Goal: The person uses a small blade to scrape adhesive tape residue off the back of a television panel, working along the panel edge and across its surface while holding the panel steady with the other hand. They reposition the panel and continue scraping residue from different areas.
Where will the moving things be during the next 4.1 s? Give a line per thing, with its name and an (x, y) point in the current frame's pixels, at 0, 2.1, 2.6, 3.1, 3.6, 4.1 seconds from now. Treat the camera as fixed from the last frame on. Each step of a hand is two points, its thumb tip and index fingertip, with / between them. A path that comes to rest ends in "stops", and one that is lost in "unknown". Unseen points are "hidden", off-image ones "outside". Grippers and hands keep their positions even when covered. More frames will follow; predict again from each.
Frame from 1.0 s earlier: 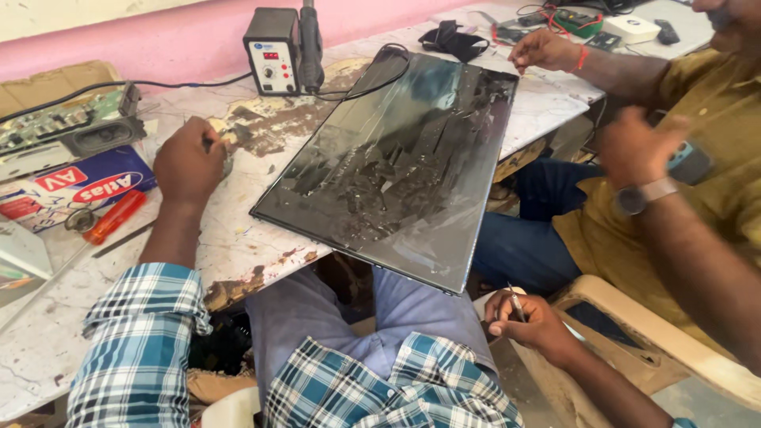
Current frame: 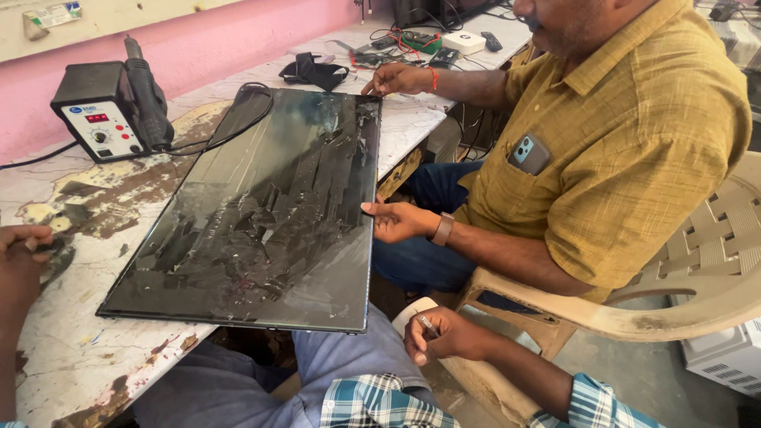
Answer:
white-handled craft knife: (427, 325) (445, 324) (443, 320) (444, 322) (445, 314) (435, 317)
right hand: (412, 359)/(424, 350) (426, 348)/(416, 356) (423, 347)/(412, 354) (422, 343)/(410, 349) (421, 336)/(408, 341) (375, 202)/(367, 190)

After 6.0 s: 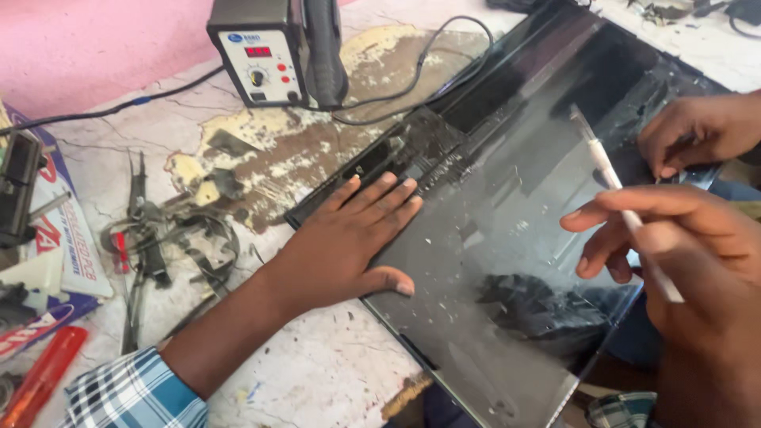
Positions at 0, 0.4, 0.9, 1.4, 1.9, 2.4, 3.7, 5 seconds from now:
white-handled craft knife: (623, 202) (594, 215) (594, 234) (578, 276) (564, 289) (558, 290) (563, 294) (536, 280)
black television panel: (523, 202) (480, 206) (509, 188) (510, 189) (474, 185) (463, 181) (452, 184) (419, 192)
left hand: (414, 295)/(417, 204) (356, 212)/(365, 173) (351, 210)/(355, 197) stops
right hand: (632, 236)/(609, 215) (579, 250)/(587, 228) (586, 244)/(586, 228) (578, 282)/(580, 275) (568, 305)/(568, 289) (563, 307)/(559, 293) (571, 310)/(571, 299) (548, 290)/(549, 275)

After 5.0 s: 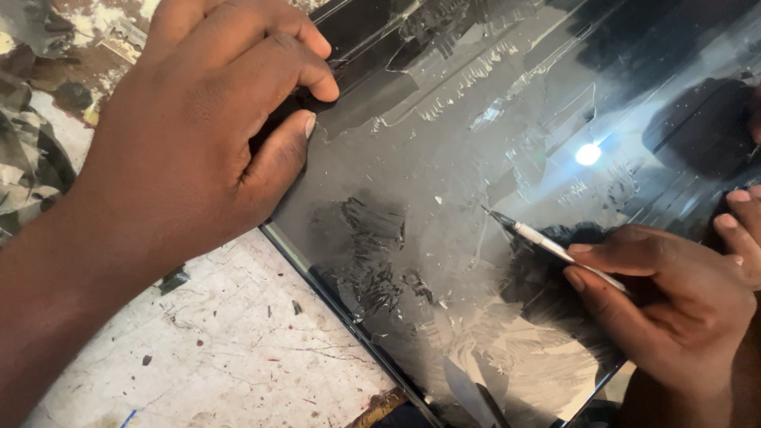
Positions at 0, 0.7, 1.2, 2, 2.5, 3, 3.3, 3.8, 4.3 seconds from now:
white-handled craft knife: (559, 251) (569, 252) (571, 254) (564, 254) (561, 261) (556, 273) (547, 277) (534, 288) (526, 286)
black television panel: (523, 149) (520, 146) (519, 142) (522, 146) (517, 149) (518, 153) (515, 154) (516, 156) (511, 161)
right hand: (570, 267)/(582, 251) (587, 275)/(599, 276) (592, 283)/(600, 276) (575, 277)/(584, 267) (573, 278)/(580, 275) (570, 288)/(583, 286) (561, 297)/(573, 287) (550, 307)/(559, 298) (555, 310)/(562, 300)

